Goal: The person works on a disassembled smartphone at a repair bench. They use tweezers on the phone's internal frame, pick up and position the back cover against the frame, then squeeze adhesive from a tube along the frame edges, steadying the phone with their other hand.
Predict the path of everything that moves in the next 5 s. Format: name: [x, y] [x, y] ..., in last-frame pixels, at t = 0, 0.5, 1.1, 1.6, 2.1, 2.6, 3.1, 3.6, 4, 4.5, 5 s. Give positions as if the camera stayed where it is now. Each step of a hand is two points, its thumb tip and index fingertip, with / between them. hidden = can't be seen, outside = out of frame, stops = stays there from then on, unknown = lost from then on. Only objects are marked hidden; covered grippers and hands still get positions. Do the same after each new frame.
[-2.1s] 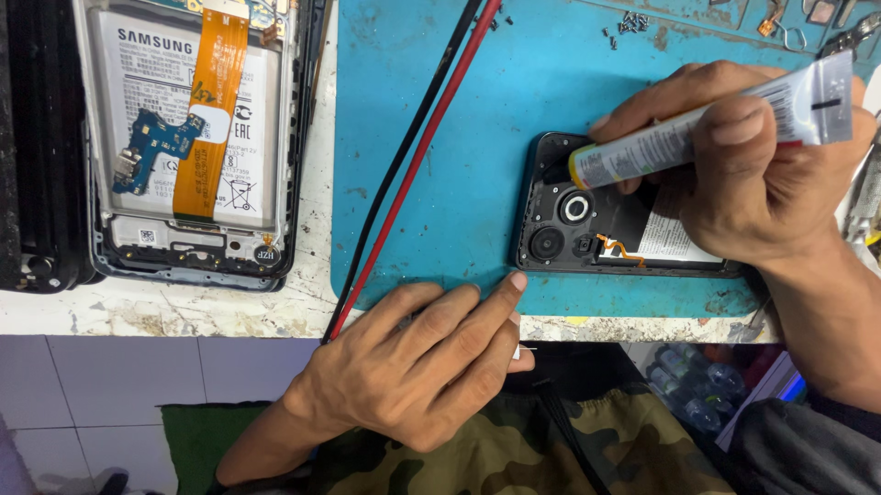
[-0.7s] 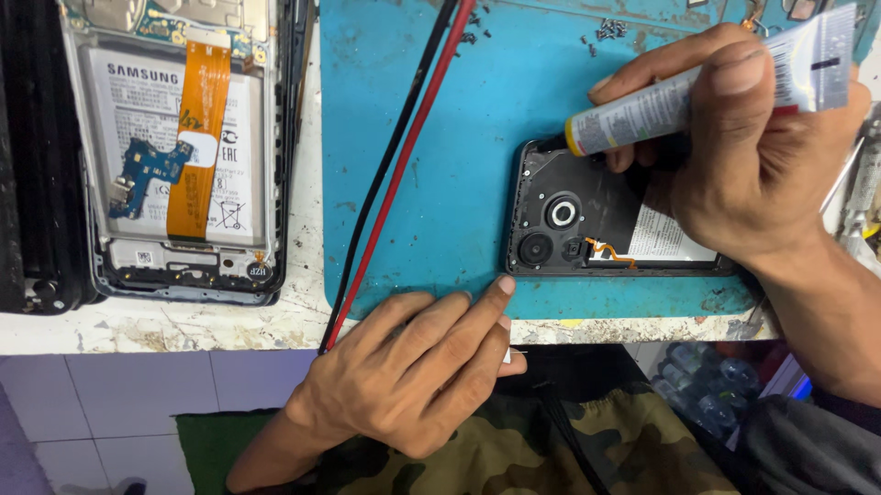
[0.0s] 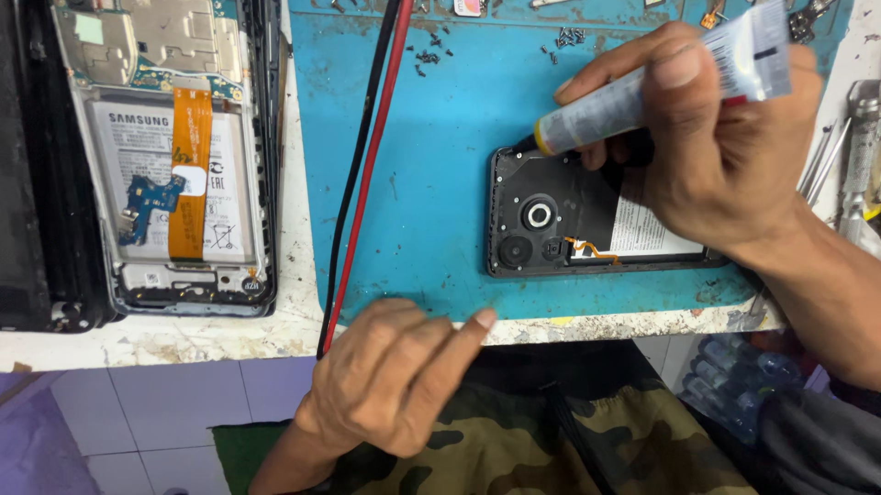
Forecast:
adhesive tube with yellow collar: [654, 94] outside [852, 266] [647, 393] [619, 386] [621, 388] [620, 392] [618, 393] [635, 389] [634, 390] [613, 394]
black smartphone with exposed battery: [610, 206] [610, 206] [619, 203] [632, 196] stops
left hand: [481, 343]/[481, 303] [525, 300]/[460, 129] [533, 304]/[467, 190] [592, 362]/[475, 209] [564, 355]/[458, 231] [561, 351]/[461, 232] [558, 348]/[459, 235] [553, 337]/[466, 230] [558, 341]/[462, 228] [559, 338]/[460, 221] [548, 327]/[460, 226]
right hand: [676, 70]/[593, 104] outside/[823, 201] outside/[799, 272] [634, 412]/[616, 337] [611, 411]/[597, 338] [613, 411]/[600, 339] [614, 418]/[602, 344] [611, 419]/[602, 344] [621, 411]/[613, 339] [620, 411]/[612, 339] [599, 419]/[593, 342]

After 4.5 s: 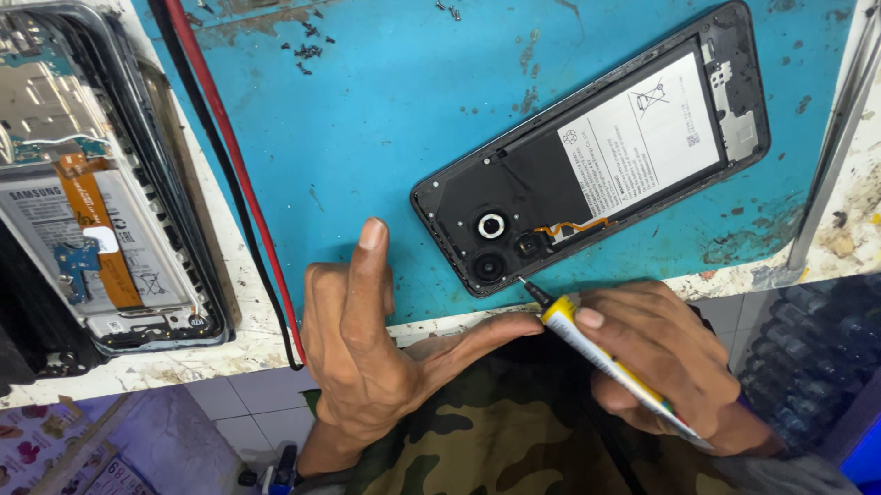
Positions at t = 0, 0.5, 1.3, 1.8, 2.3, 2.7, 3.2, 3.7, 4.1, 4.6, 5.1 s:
adhesive tube with yellow collar: [618, 368] [594, 374] [632, 362] [641, 361] [655, 355] [662, 353] [675, 346] [681, 345] [694, 340] [702, 337] [717, 330]
left hand: [533, 319]/[369, 227] [519, 309]/[370, 232] [515, 287]/[367, 224] [504, 280]/[364, 222] [503, 284]/[361, 221] [501, 283]/[361, 223] [501, 285]/[361, 224] [495, 283]/[359, 224] stops
right hand: [601, 393]/[595, 313] [577, 403]/[574, 318] [619, 383]/[613, 307] [626, 382]/[621, 304] [631, 367]/[633, 300] [635, 348]/[642, 296] [643, 342]/[659, 293] [661, 337]/[669, 292] [673, 340]/[681, 288] [680, 332]/[688, 286] [696, 332]/[703, 279]

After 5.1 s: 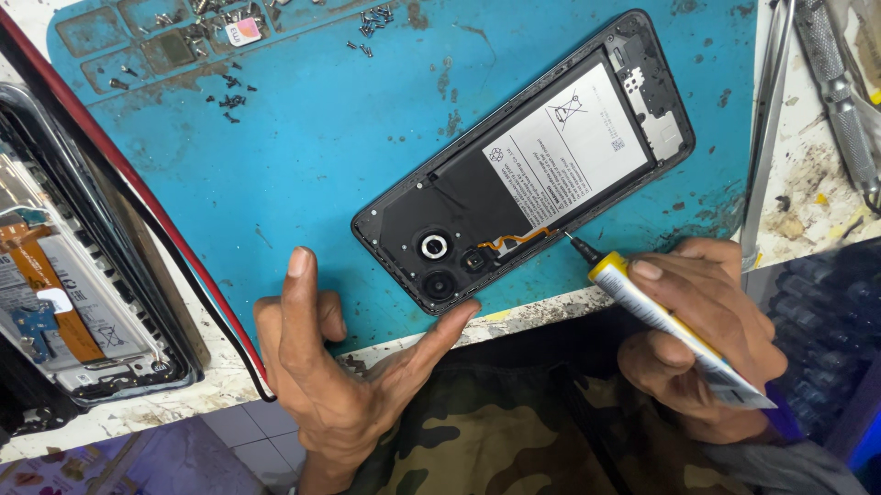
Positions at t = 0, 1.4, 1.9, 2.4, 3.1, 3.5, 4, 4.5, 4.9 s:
adhesive tube with yellow collar: [670, 323] [689, 316] [685, 317] [712, 303] [733, 291] [747, 283] [752, 281] [767, 268] [774, 261]
left hand: [457, 300]/[297, 258] [458, 303]/[290, 255] [457, 306]/[286, 259] [457, 305]/[287, 257] [453, 303]/[285, 258] [449, 303]/[282, 266] [446, 305]/[278, 261] stops
right hand: [649, 327]/[655, 273] [678, 323]/[673, 267] [666, 316]/[674, 267] [706, 317]/[701, 254] [725, 303]/[716, 240] [740, 294]/[726, 229] [751, 287]/[738, 223] [768, 278]/[759, 216] [777, 265]/[765, 210]

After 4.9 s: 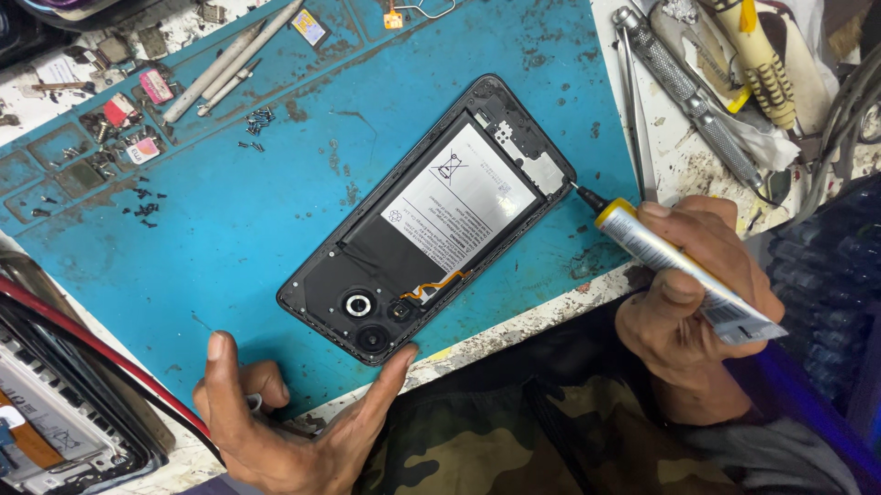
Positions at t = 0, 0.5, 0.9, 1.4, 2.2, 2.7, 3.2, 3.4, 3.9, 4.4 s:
adhesive tube with yellow collar: [677, 267] [675, 264] [679, 263] [708, 195] [824, 147] [684, 154] [677, 152] [679, 152] [681, 158] [683, 166]
black smartphone with exposed battery: [427, 220] [427, 220] [427, 220] [426, 234] [392, 302] stops
small white tube cap with pin: [253, 403] [253, 402] [253, 402] [272, 394] [309, 430] hidden hidden hidden hidden hidden
left hand: [404, 353]/[212, 341] [403, 352]/[209, 343] [404, 350]/[209, 339] [406, 347]/[217, 302] [479, 440]/[372, 316] [586, 406]/[484, 234] [580, 406]/[486, 231] [573, 407]/[488, 233] [564, 409]/[485, 232] [560, 403]/[490, 229]
right hand: [675, 273]/[666, 219] [675, 270]/[665, 215] [678, 267]/[668, 215] [715, 250]/[661, 131] [842, 180]/[746, 129] [709, 142]/[612, 148] [697, 143]/[613, 146] [698, 146]/[617, 148] [699, 146]/[618, 152] [697, 151]/[619, 163]

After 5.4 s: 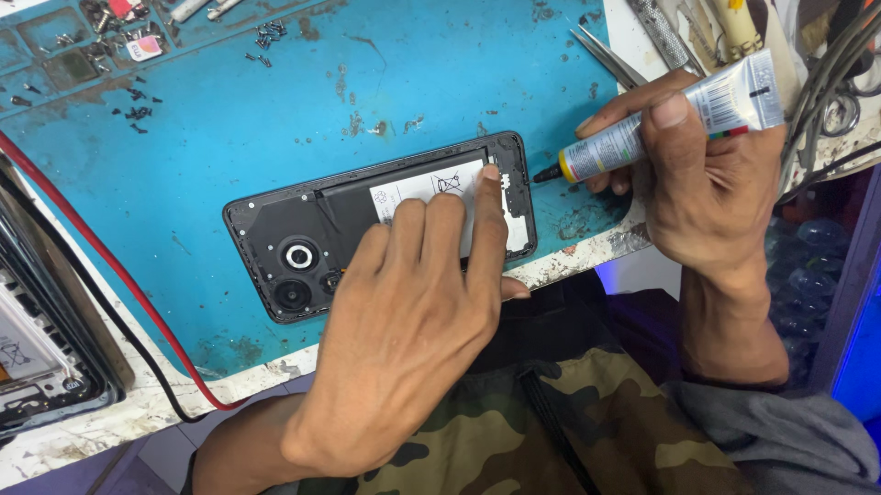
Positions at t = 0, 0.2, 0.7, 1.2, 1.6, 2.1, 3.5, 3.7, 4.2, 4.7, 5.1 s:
adhesive tube with yellow collar: [662, 129] [674, 132] [665, 146] [664, 150] [661, 162] [658, 174] [660, 190] [675, 168] [680, 88] [665, 72] [704, 10]
black smartphone with exposed battery: [380, 227] [380, 227] [380, 227] [380, 227] [380, 227] [380, 227] [380, 227] [380, 227] [380, 227] [392, 198] [410, 152]
small white tube cap with pin: hidden hidden hidden hidden hidden hidden hidden hidden [211, 416] [238, 373] [250, 358]
left hand: [517, 275]/[480, 167] [497, 279]/[476, 169] [509, 300]/[480, 160] [513, 283]/[480, 157] [503, 281]/[481, 155] [509, 292]/[483, 162] [509, 293]/[485, 165] [511, 293]/[485, 161] [426, 373]/[154, 354] [445, 431]/[176, 327] [477, 413]/[277, 308]
right hand: [674, 91]/[606, 133] [685, 105]/[616, 132] [683, 123]/[611, 146] [676, 125]/[608, 144] [672, 134]/[608, 153] [663, 149]/[614, 166] [659, 177]/[609, 186] [693, 148]/[632, 158] [672, 106]/[642, 48] [685, 75]/[625, 36] [702, 44]/[658, 1]

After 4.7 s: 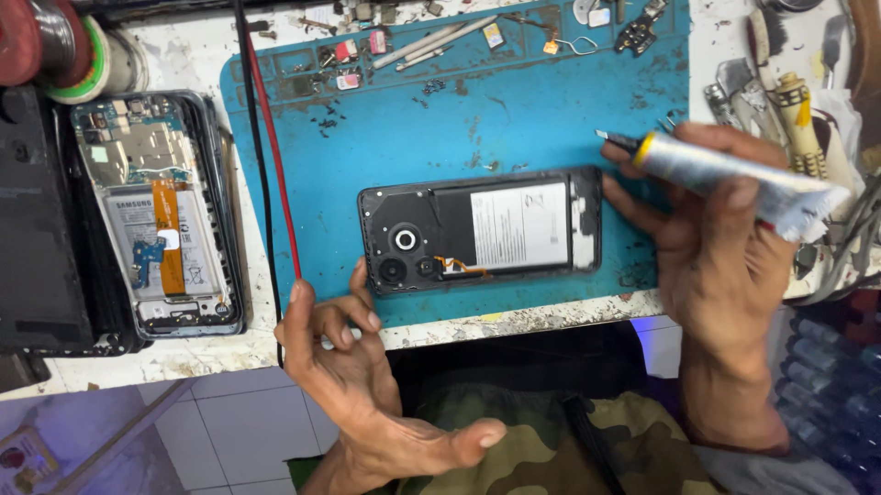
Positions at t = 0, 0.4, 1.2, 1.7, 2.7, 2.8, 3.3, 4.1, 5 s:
adhesive tube with yellow collar: [727, 176] [765, 137] [437, 276] [434, 267] [443, 269] [444, 269] [450, 268] [453, 266] [470, 262]
black smartphone with exposed battery: [480, 230] [496, 197] stops
small white tube cap with pin: [339, 338] [347, 330] [361, 317] [367, 321] [369, 325] stops
left hand: [488, 429]/[300, 292] [517, 423]/[379, 295] [462, 408]/[392, 232] [443, 376]/[405, 238] [468, 405]/[401, 239] [466, 407]/[404, 242] [471, 408]/[406, 240] [474, 404]/[417, 243] [474, 403]/[427, 247]
right hand: [743, 182]/[697, 142] [760, 162]/[728, 122] [404, 274]/[425, 228] [400, 271]/[431, 225] [414, 265]/[435, 225] [416, 267]/[437, 228] [423, 265]/[441, 226] [428, 259]/[442, 225] [447, 248]/[460, 217]

